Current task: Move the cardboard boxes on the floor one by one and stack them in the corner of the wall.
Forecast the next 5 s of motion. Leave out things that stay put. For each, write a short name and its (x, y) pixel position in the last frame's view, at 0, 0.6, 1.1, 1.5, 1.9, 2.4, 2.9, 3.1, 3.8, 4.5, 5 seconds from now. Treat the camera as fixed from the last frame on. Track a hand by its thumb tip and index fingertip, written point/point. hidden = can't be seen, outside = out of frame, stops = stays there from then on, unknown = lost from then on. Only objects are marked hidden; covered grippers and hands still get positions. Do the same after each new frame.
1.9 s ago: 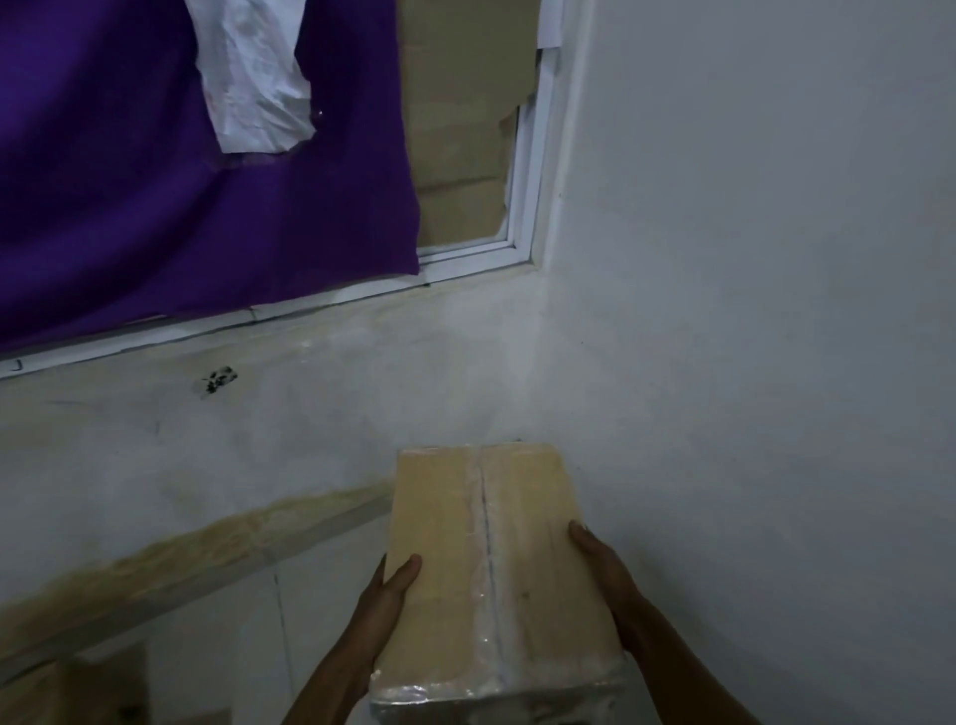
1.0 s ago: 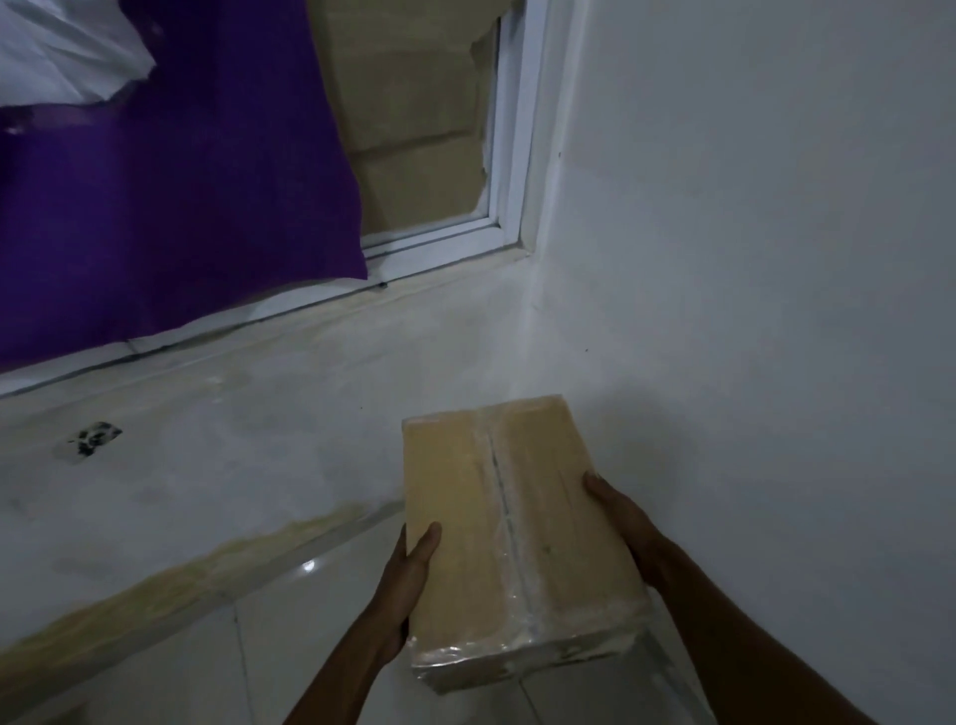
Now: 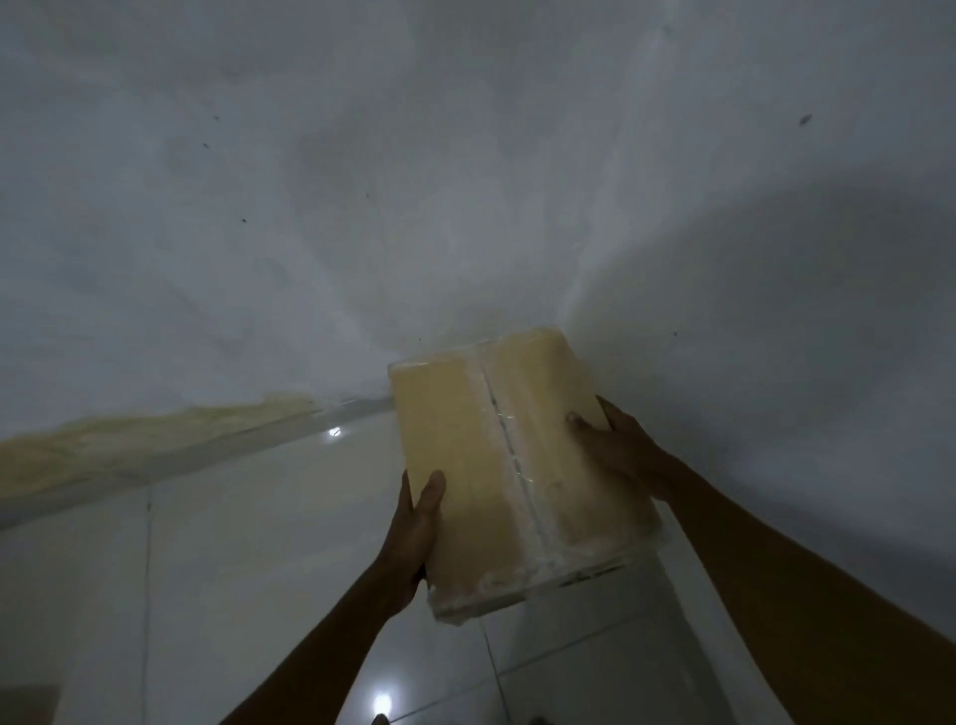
cardboard box with wide clear tape: (515, 471) (513, 445) (533, 435) (535, 432) stops
left hand: (439, 470)/(431, 460) (459, 452)/(452, 443) (482, 451)/(474, 445) (484, 456)/(470, 448) (449, 499)/(442, 490) outside unknown
right hand: (570, 411)/(575, 397) (532, 433)/(569, 395) (514, 494)/(537, 431) (516, 489)/(538, 426) (494, 501)/(520, 443) (356, 691)/(438, 584) unknown

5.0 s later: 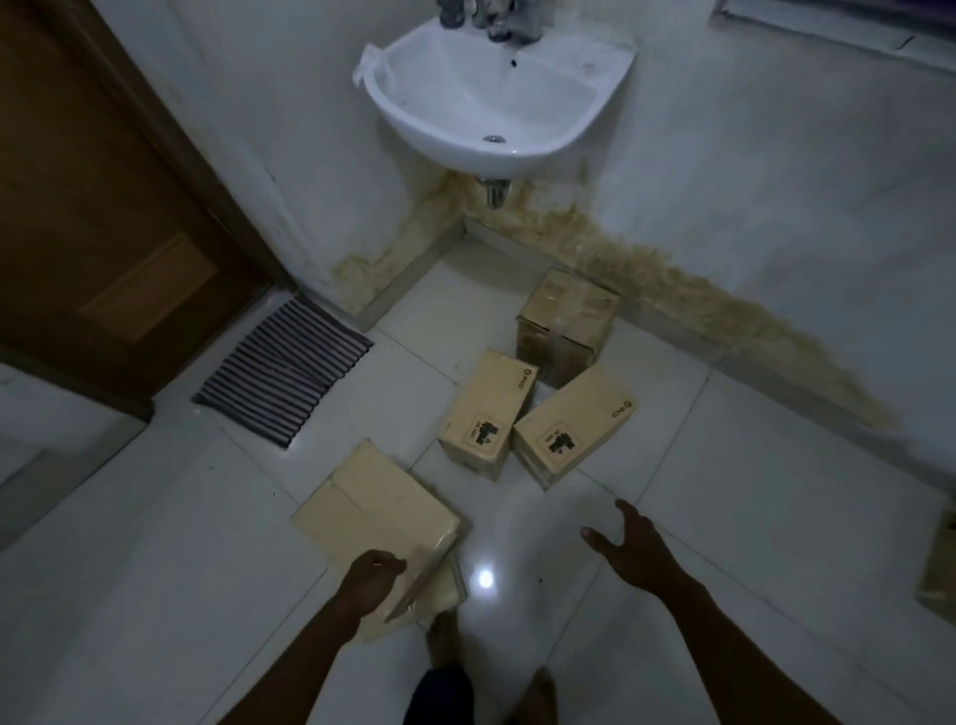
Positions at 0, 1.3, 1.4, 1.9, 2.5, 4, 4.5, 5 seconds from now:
tall cardboard box with thin seam: (376, 523) (373, 514) (378, 511) (416, 507) (530, 500) outside outside outside
left hand: (406, 563)/(398, 563) (352, 530)/(346, 537) (354, 527)/(345, 531) (384, 509)/(358, 507) (496, 460)/(478, 434) outside outside outside
right hand: (581, 530)/(619, 498) (399, 482)/(413, 479) (409, 483)/(419, 487) (467, 486)/(472, 494) (602, 516)/(572, 521) outside outside outside

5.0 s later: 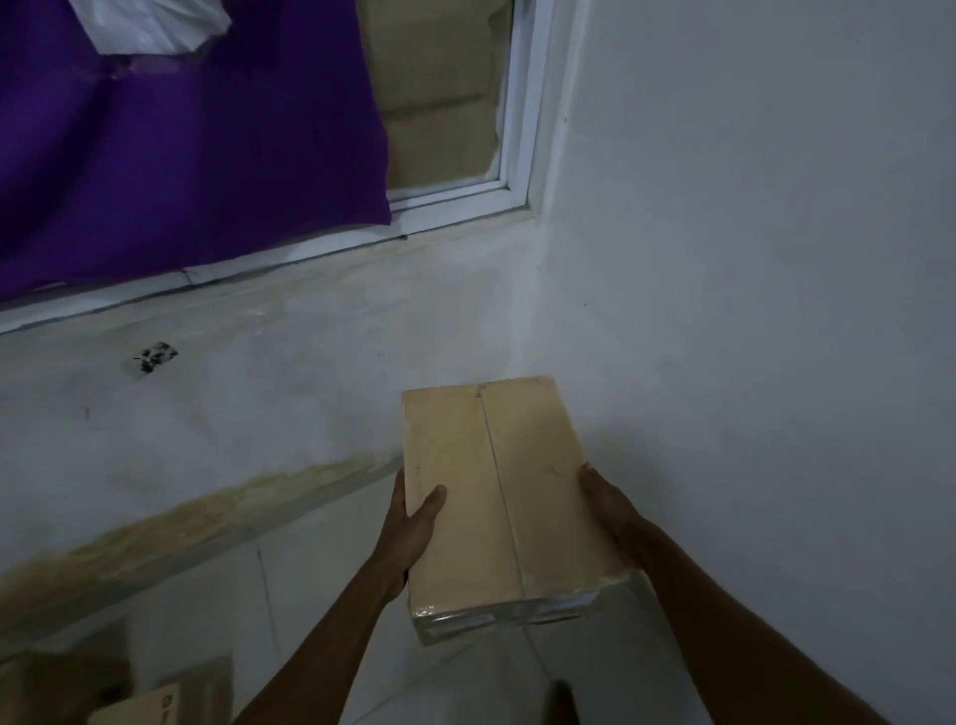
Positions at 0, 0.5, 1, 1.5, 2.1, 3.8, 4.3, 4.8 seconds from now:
tall cardboard box with thin seam: (508, 501) (529, 439) (510, 430) (509, 427) (508, 430) (508, 439) stops
left hand: (444, 481)/(419, 457) (493, 413)/(465, 408) (478, 413)/(459, 409) (484, 423)/(468, 419) (491, 432)/(470, 427) outside outside outside
right hand: (580, 459)/(571, 464) (578, 386)/(575, 391) (540, 392)/(540, 397) (530, 407)/(534, 405) (524, 426)/(535, 399) (574, 654)/(597, 626) unknown

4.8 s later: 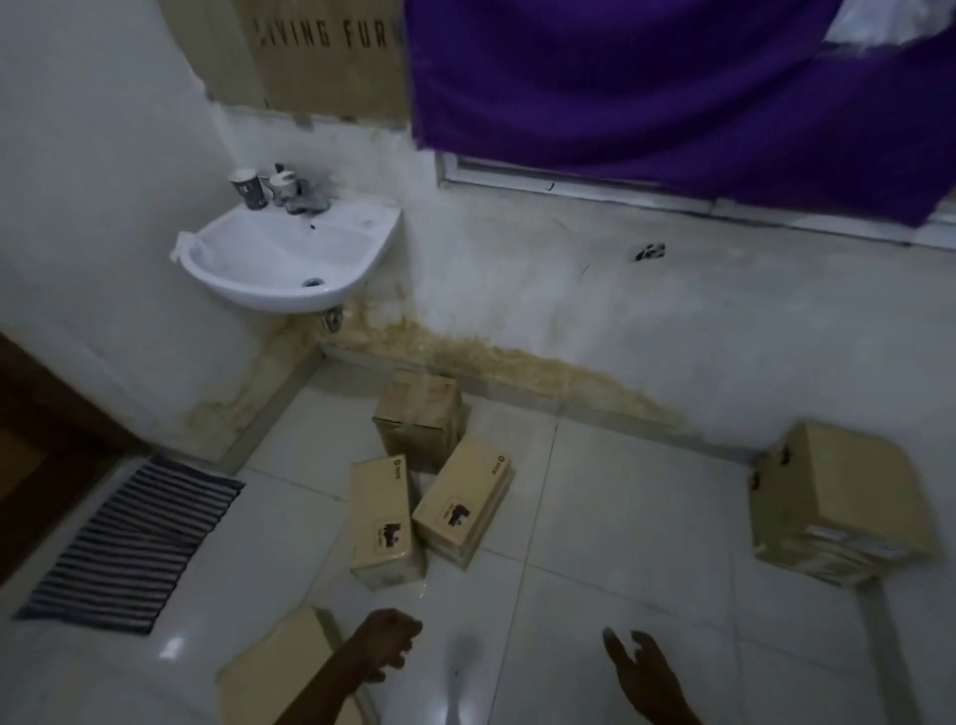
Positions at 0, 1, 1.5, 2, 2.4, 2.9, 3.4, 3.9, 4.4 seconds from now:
flat cardboard box with white labels: (284, 673) (284, 673) (284, 673) (284, 673) (287, 685) (304, 684) (387, 686) (494, 636) (641, 622)
left hand: (421, 623)/(416, 636) (314, 633)/(297, 638) (274, 647)/(247, 651) (259, 690)/(225, 706) (273, 690)/(244, 720) (285, 690)/(261, 711) (354, 678)/(337, 674) (460, 605)/(441, 587) (596, 552)/(571, 533)
right hand: (605, 635)/(633, 643) (493, 561)/(526, 558) (412, 565)/(443, 554) (354, 602)/(380, 589) (330, 643)/(352, 631) (334, 665)/(359, 664) (429, 664)/(445, 698) (559, 638)/(573, 649) (733, 658)/(715, 652)

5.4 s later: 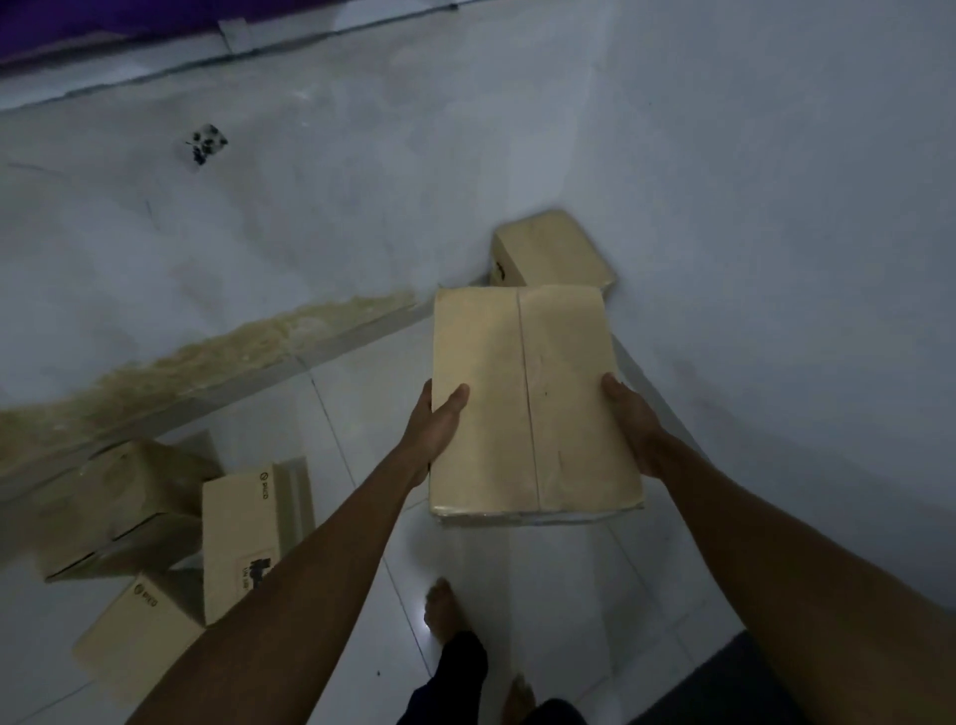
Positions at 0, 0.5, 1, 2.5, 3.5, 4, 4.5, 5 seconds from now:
flat cardboard box with white labels: (533, 401) (578, 311) (612, 249) (573, 210) (574, 218) (575, 227) stops
left hand: (466, 383)/(452, 379) (524, 291)/(507, 294) (563, 236)/(543, 247) (540, 206)/(521, 218) (552, 260)/(530, 250) (497, 343)/(471, 341) (483, 477)/(452, 477) (463, 544)/(425, 541)
right hand: (603, 372)/(592, 384) (645, 279)/(633, 294) (665, 211)/(657, 228) (604, 183)/(602, 188) (587, 246)/(584, 223) (570, 301)/(577, 291) (590, 406)/(601, 388) (581, 437)/(590, 408)

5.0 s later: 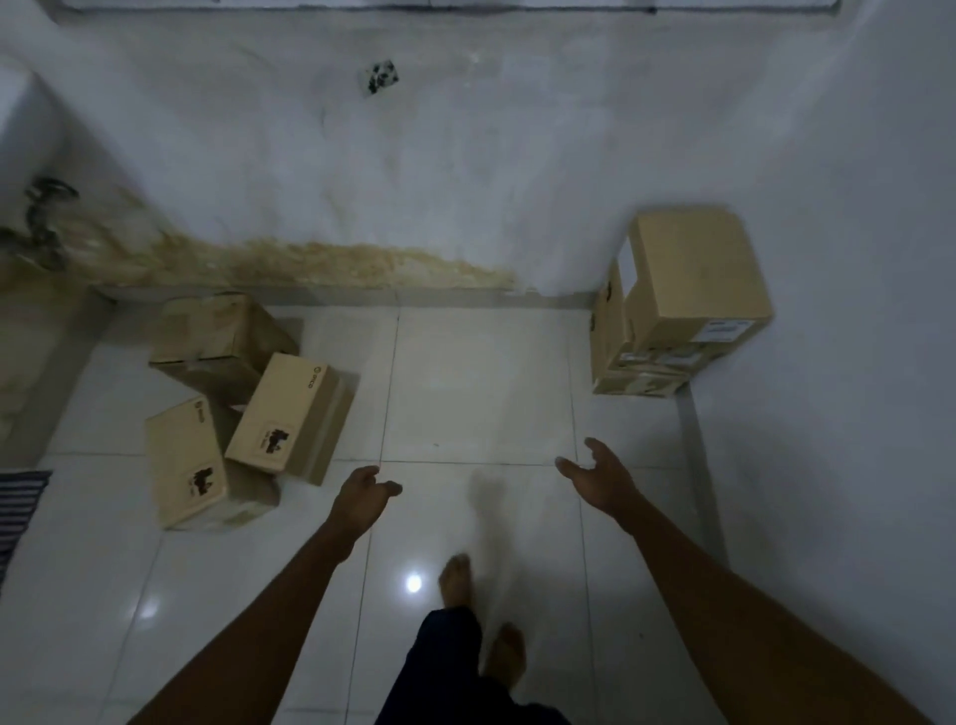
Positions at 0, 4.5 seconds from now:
PICO cardboard box: (288, 416) (335, 441)
left hand: (400, 489)/(377, 472) (296, 417)/(288, 429)
right hand: (555, 458)/(587, 440) (374, 415)/(365, 429)

